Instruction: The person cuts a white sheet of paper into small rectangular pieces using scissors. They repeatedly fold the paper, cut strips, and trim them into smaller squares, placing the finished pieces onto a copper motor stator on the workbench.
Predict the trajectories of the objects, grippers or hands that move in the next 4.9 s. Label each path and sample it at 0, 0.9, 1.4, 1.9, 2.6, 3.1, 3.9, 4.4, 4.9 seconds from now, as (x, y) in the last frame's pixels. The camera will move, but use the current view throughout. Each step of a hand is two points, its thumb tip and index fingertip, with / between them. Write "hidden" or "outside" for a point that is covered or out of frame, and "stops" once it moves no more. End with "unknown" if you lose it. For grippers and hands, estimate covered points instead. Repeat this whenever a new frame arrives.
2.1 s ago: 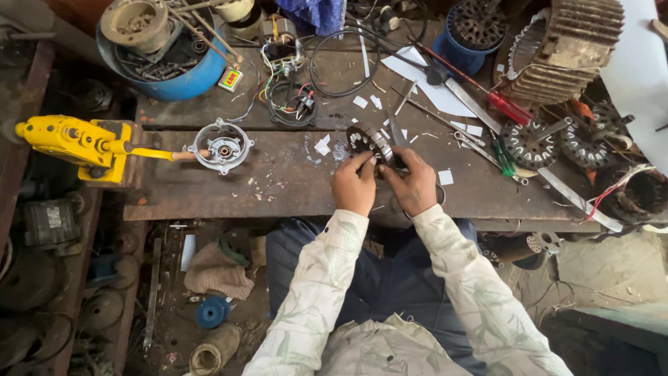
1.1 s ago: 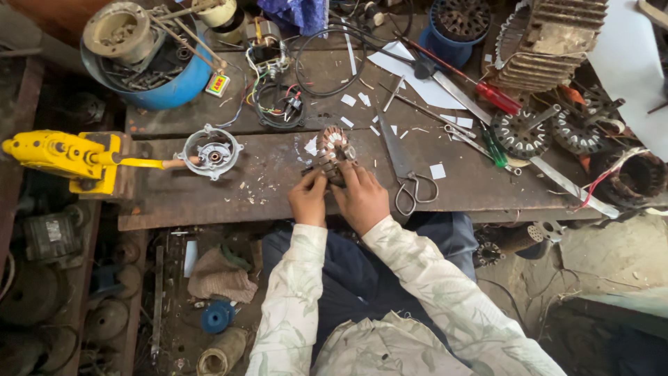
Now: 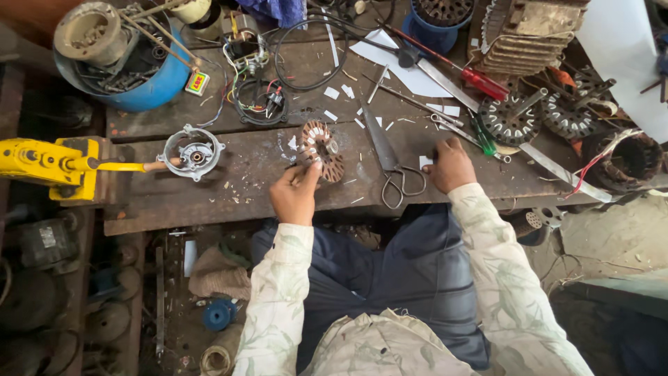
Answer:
pointed white paper sheet / long strip: (402, 65) (402, 65) (402, 65) (402, 65) (410, 71) (366, 41) (343, 155) (333, 184) (379, 164)
small off-white paper rectangle: (426, 163) (435, 157) (434, 162) (442, 141) (448, 130) (445, 145) (437, 258) (389, 270) (397, 278)
left hand: (316, 167)/(313, 167) (313, 165)/(311, 168) (326, 171)/(311, 162) (348, 147)/(327, 133) (383, 61)/(364, 45) (367, 56)/(337, 33) (364, 233)/(368, 221) (372, 241)/(373, 230) (379, 252)/(381, 241)
right hand: (424, 169)/(435, 153) (439, 152)/(436, 150) (434, 161)/(436, 147) (437, 151)/(446, 148) (439, 149)/(443, 149) (441, 154)/(445, 152) (435, 232)/(432, 226) (394, 239)/(390, 227) (398, 243)/(400, 226)

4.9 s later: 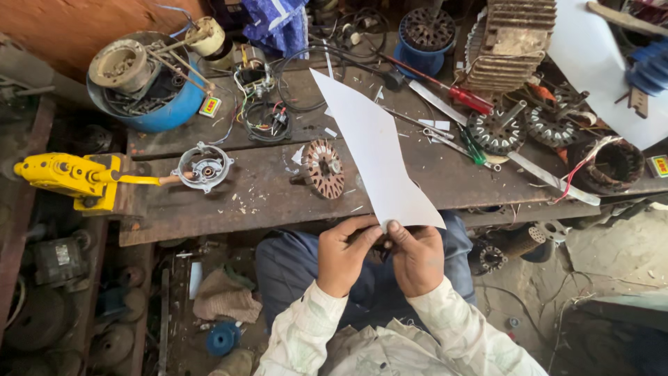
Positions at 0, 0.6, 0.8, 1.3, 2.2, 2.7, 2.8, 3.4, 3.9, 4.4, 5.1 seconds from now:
large metal scissors: (398, 168) (398, 168) (398, 168) (398, 168) (417, 197) (401, 241) (402, 240) (404, 241) (404, 241) (402, 242) (403, 236)
pointed white paper sheet / long strip: (376, 155) (370, 150) (368, 149) (349, 157) (326, 133) (355, 128) (357, 129) (360, 130) (362, 127) (363, 126) (374, 139)
small off-white paper rectangle: (387, 226) (382, 220) (381, 220) (367, 213) (351, 188) (375, 190) (376, 194) (379, 195) (378, 196) (378, 198) (378, 206)
left hand: (378, 229)/(380, 220) (372, 225)/(370, 217) (376, 226)/(371, 216) (358, 220)/(356, 213) (344, 191)/(342, 188) (366, 195)/(363, 191) (366, 197)/(364, 193) (370, 199)/(366, 194) (371, 200)/(367, 194) (370, 200)/(368, 195) (369, 210)/(369, 201)
right hand: (395, 222)/(397, 209) (395, 223)/(392, 215) (392, 224)/(392, 215) (388, 227)/(390, 213) (426, 215)/(418, 209) (410, 288)/(393, 243) (410, 286)/(394, 242) (410, 287)/(396, 243) (403, 290)/(396, 245) (398, 288)/(395, 247) (397, 282)/(397, 239)

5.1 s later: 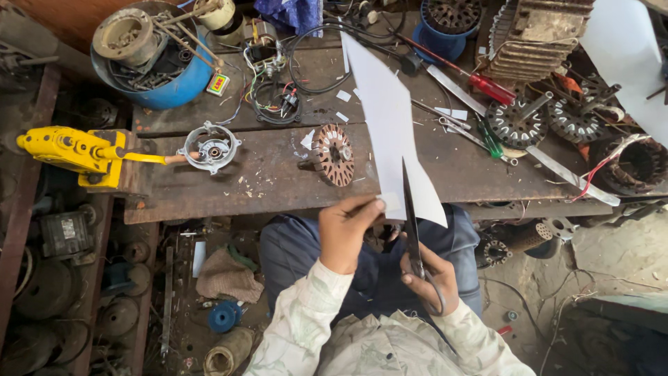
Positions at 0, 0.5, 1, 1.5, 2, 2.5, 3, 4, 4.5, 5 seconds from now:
large metal scissors: (412, 234) (409, 241) (409, 243) (410, 245) (413, 241) (413, 236) (417, 220) (437, 145) (436, 194) (414, 163)
pointed white paper sheet / long strip: (389, 131) (380, 149) (380, 160) (381, 164) (389, 176) (391, 181) (401, 192) (417, 143) (384, 179) (360, 198)
small off-white paper rectangle: (389, 203) (380, 162) (379, 169) (380, 171) (389, 184) (390, 187) (400, 194) (417, 146) (384, 183) (363, 209)
left hand: (380, 206)/(380, 196) (368, 165)/(367, 156) (367, 173)/(362, 164) (369, 177)/(362, 168) (378, 188)/(376, 179) (379, 191)/(376, 181) (391, 197)/(389, 188) (413, 147)/(411, 143) (379, 187)/(378, 180) (357, 212)/(353, 200)
right hand: (404, 280)/(405, 236) (407, 294)/(406, 249) (408, 295)/(404, 249) (407, 298)/(403, 253) (411, 289)/(399, 257) (407, 290)/(402, 250) (411, 276)/(405, 235) (423, 183)/(420, 160) (420, 223)/(441, 199) (415, 178)/(424, 157)

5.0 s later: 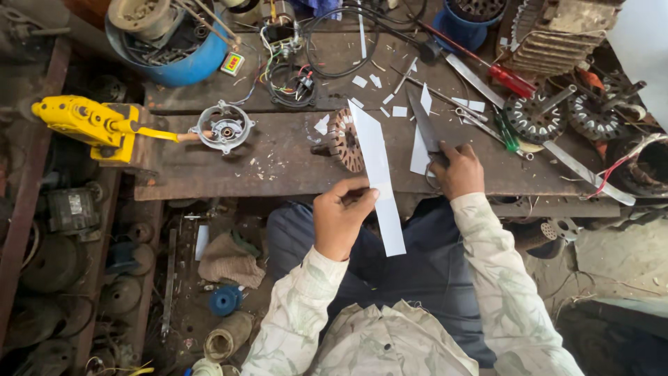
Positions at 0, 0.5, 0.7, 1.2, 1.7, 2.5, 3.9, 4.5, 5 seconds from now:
pointed white paper sheet / long strip: (379, 180) (387, 174) (438, 152) (500, 144) (385, 169) (345, 228) (451, 194) (469, 193) (497, 231)
small off-white paper rectangle: (381, 191) (388, 189) (402, 217) (405, 228) (378, 248) (397, 231) (376, 230) (387, 220) (400, 230)
left hand: (375, 193)/(371, 181) (382, 192)/(378, 179) (393, 220)/(391, 206) (398, 229)/(394, 210) (376, 235)/(386, 231) (392, 234)/(398, 233) (398, 225)/(398, 210) (407, 212)/(402, 196) (395, 222)/(419, 192)
right hand: (430, 164)/(441, 143) (405, 233)/(404, 231) (426, 212)/(420, 210) (434, 215)/(429, 211) (417, 221)/(420, 206) (414, 237)/(416, 221) (406, 243)/(396, 231) (399, 239)/(393, 234) (404, 239)/(399, 235)

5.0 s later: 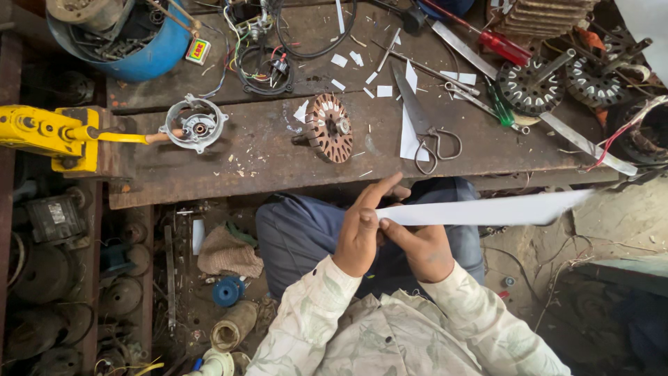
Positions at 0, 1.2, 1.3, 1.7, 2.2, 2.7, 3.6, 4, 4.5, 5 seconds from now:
large metal scissors: (423, 125) (423, 125) (423, 125) (423, 125) (423, 125) (423, 125) (419, 121) (435, 138) (408, 206) (407, 196)
pointed white paper sheet / long strip: (480, 211) (487, 189) (490, 197) (496, 188) (494, 187) (502, 190) (450, 122) (431, 109) (431, 100) (450, 113)
small off-white paper rectangle: (380, 216) (386, 206) (389, 207) (392, 211) (390, 209) (391, 207) (363, 161) (358, 150) (365, 136) (379, 143)
left hand: (368, 212)/(396, 175) (379, 213)/(382, 195) (379, 215)/(381, 195) (381, 216)/(382, 202) (379, 213)/(380, 198) (379, 214)/(379, 198) (353, 166)/(352, 157) (349, 153)/(347, 145) (356, 139)/(354, 133) (370, 147)/(368, 140)
right hand: (387, 224)/(382, 220) (399, 213)/(399, 205) (401, 212)/(401, 207) (403, 217)/(403, 209) (404, 218)/(404, 210) (402, 218)/(404, 209) (416, 158)/(428, 137) (425, 145)/(447, 121) (435, 255)/(401, 210) (412, 241)/(398, 199)

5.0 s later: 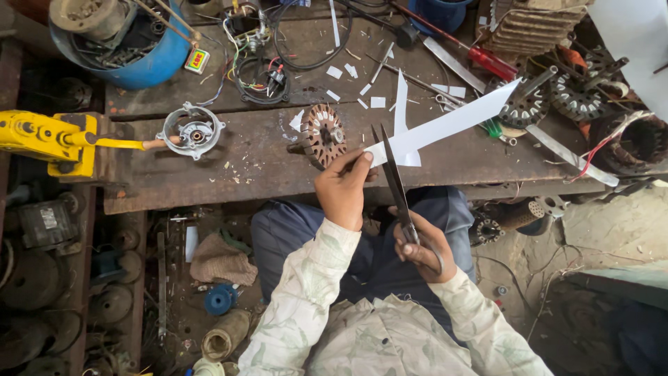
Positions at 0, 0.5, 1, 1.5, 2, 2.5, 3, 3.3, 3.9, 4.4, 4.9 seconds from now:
large metal scissors: (402, 207) (405, 205) (419, 196) (460, 172) (447, 120) (451, 141) stops
pointed white paper sheet / long strip: (444, 126) (422, 130) (415, 132) (415, 132) (415, 132) (381, 158) (444, 199) (427, 188) (342, 160) (257, 205) (262, 203)
small off-white paper rectangle: (376, 155) (378, 155) (377, 161) (376, 186) (335, 215) (345, 207) (375, 221) (366, 215) (310, 209) (254, 250) (257, 248)
left hand: (366, 158)/(365, 151) (370, 157)/(369, 151) (372, 163)/(368, 157) (370, 188)/(360, 173) (328, 216)/(326, 212) (339, 212)/(334, 208) (366, 223)/(362, 218) (359, 220)/(351, 208) (304, 220)/(297, 215) (252, 258)/(246, 257) (254, 255)/(248, 254)
right hand: (407, 251)/(394, 208) (406, 247)/(398, 210) (425, 233)/(412, 204) (448, 194)/(471, 177) (438, 152)/(430, 134) (378, 160)/(374, 153) (390, 216)/(375, 201) (377, 236)/(379, 224) (372, 168)/(368, 152) (350, 157)/(335, 136) (354, 142)/(335, 110)

